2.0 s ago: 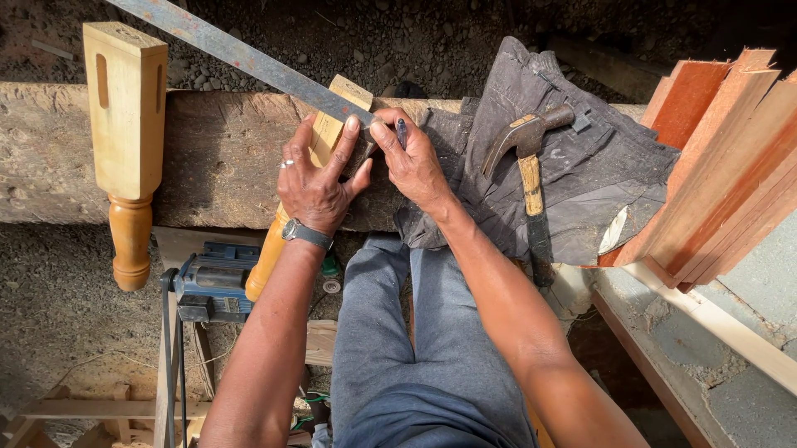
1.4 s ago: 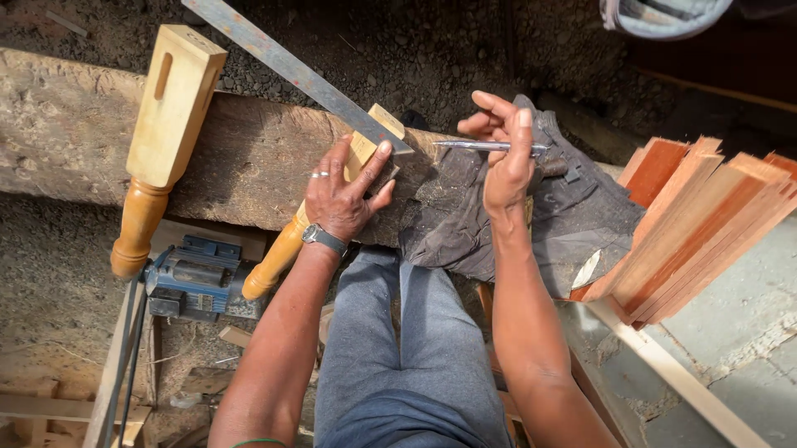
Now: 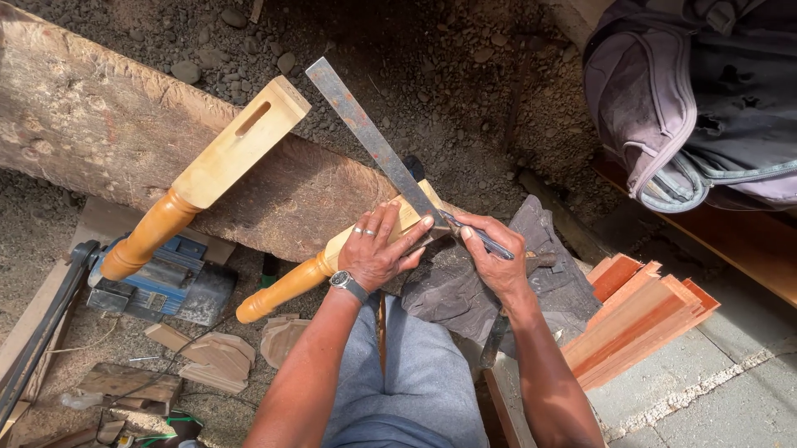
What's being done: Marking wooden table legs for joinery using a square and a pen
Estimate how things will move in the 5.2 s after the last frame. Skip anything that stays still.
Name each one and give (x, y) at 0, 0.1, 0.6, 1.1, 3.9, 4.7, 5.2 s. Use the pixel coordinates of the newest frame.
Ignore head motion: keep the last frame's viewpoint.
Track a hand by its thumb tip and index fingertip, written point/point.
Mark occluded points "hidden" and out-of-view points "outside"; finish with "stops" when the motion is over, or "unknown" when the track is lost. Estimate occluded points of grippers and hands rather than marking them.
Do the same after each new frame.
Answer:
metal try square: (380, 152) (379, 153) (388, 159) (553, 293) hidden hidden hidden
ballpoint pen: (479, 238) (485, 245) (470, 241) (552, 362) hidden hidden hidden
turned wooden table leg: (339, 253) (338, 255) (336, 257) (333, 252) (327, 188) stops
turned wooden table leg: hidden hidden hidden hidden (147, 272) (147, 272) (225, 209)
left hand: (423, 246)/(428, 223) (422, 247)/(428, 224) (425, 258)/(421, 224) (357, 262)/(346, 234) (203, 272)/(188, 285) (205, 286)/(208, 290) (246, 203)/(231, 217)
right hand: (464, 228)/(456, 219) (472, 234)/(464, 228) (450, 234)/(444, 229) (540, 348)/(539, 344) (362, 275)/(358, 249) unknown

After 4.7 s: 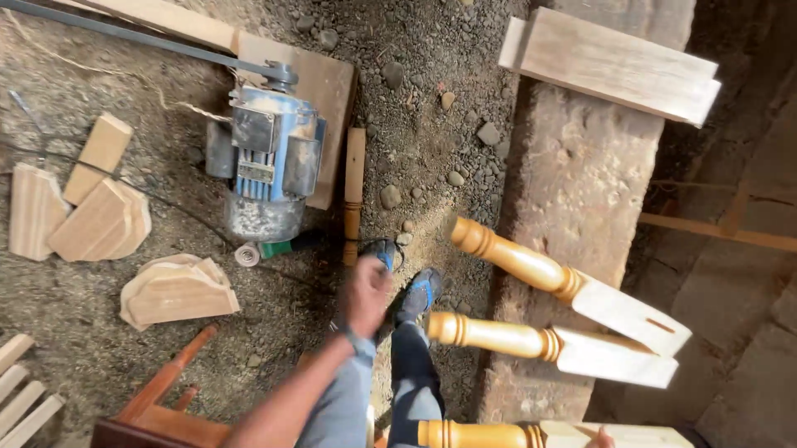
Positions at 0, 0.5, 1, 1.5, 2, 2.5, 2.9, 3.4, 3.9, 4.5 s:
turned wooden table leg: (554, 347) (554, 347) (554, 347) (547, 343) (596, 203) stops
turned wooden table leg: (573, 287) (573, 287) (573, 287) (568, 286) (620, 166) stops
turned wooden table leg: hidden hidden (553, 429) (549, 432) (549, 432) (549, 432) (549, 432) (542, 406) (512, 406) (538, 424)
turned wooden table leg: (354, 197) (352, 182) (327, 195) (306, 254) (373, 325) (555, 306) stops
left hand: (397, 277)/(384, 275) (362, 196)/(337, 184) (349, 206)/(329, 198) (321, 316)/(287, 255) (381, 389)/(385, 331) (561, 340)/(622, 337) outside/(638, 435) (544, 432)/(576, 392) (542, 420)/(530, 404) (576, 444)/(550, 424)

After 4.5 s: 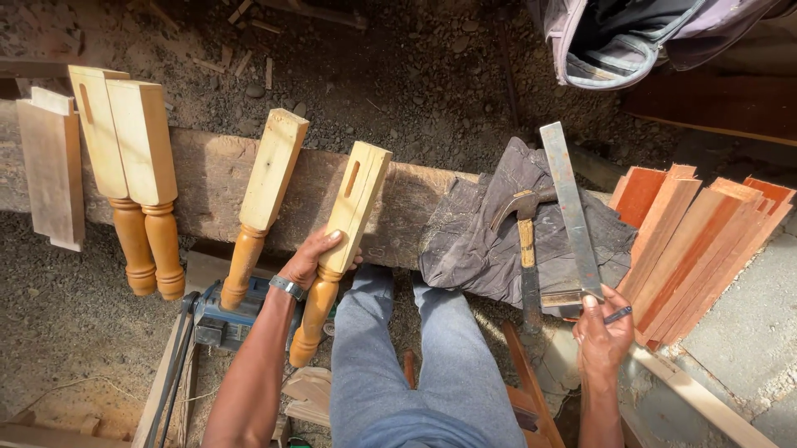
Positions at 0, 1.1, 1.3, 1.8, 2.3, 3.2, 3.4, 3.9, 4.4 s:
metal try square: (573, 221) (546, 210) (518, 191) (421, 154) (371, 122) stops
ballpoint pen: (615, 316) (586, 303) (554, 285) (487, 235) (445, 193) (452, 185) (454, 184) (459, 187) (451, 169)
turned wooden table leg: (337, 253) (376, 307) (353, 257) (343, 220) (338, 219) stops
left hand: (342, 237)/(353, 233) (350, 290)/(403, 295) (364, 257)/(369, 229) (356, 223)/(343, 206) (409, 220)/(401, 172) (408, 207)/(408, 178) stops
right hand: (588, 300)/(601, 290) (558, 292)/(561, 274) (528, 274)/(533, 260) (462, 230)/(465, 215) (419, 192)/(426, 182) (427, 179)/(429, 178) (427, 179)/(429, 178) (450, 176)/(446, 179) (421, 154)/(421, 148)

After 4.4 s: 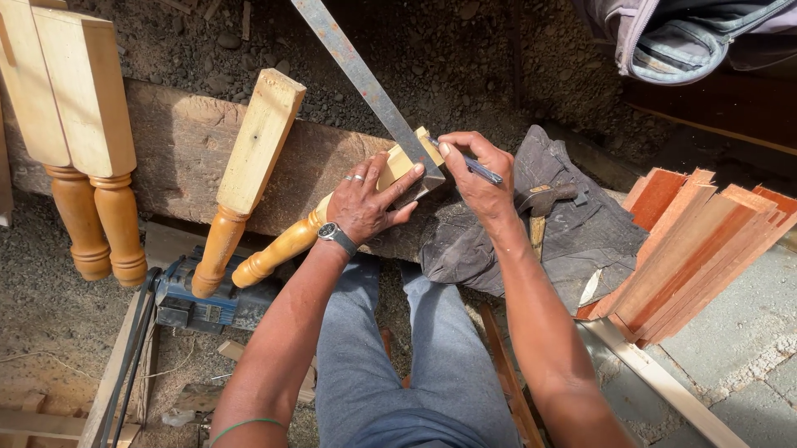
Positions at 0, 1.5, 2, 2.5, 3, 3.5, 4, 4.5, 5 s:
metal try square: (376, 97) (516, 117) (503, 120) (402, 124) (377, 108) (381, 104) stops
ballpoint pen: (473, 165) (554, 228) (530, 242) (482, 223) (459, 195) (466, 191) (467, 189) (495, 182) (458, 174)
right hand: (442, 146)/(442, 138) (532, 209)/(522, 207) (511, 222)/(502, 216) (454, 210)/(446, 207) (433, 188)/(426, 188) (440, 185)/(438, 185) (444, 183)/(441, 185) (513, 156)/(483, 156) (435, 162)/(439, 152)

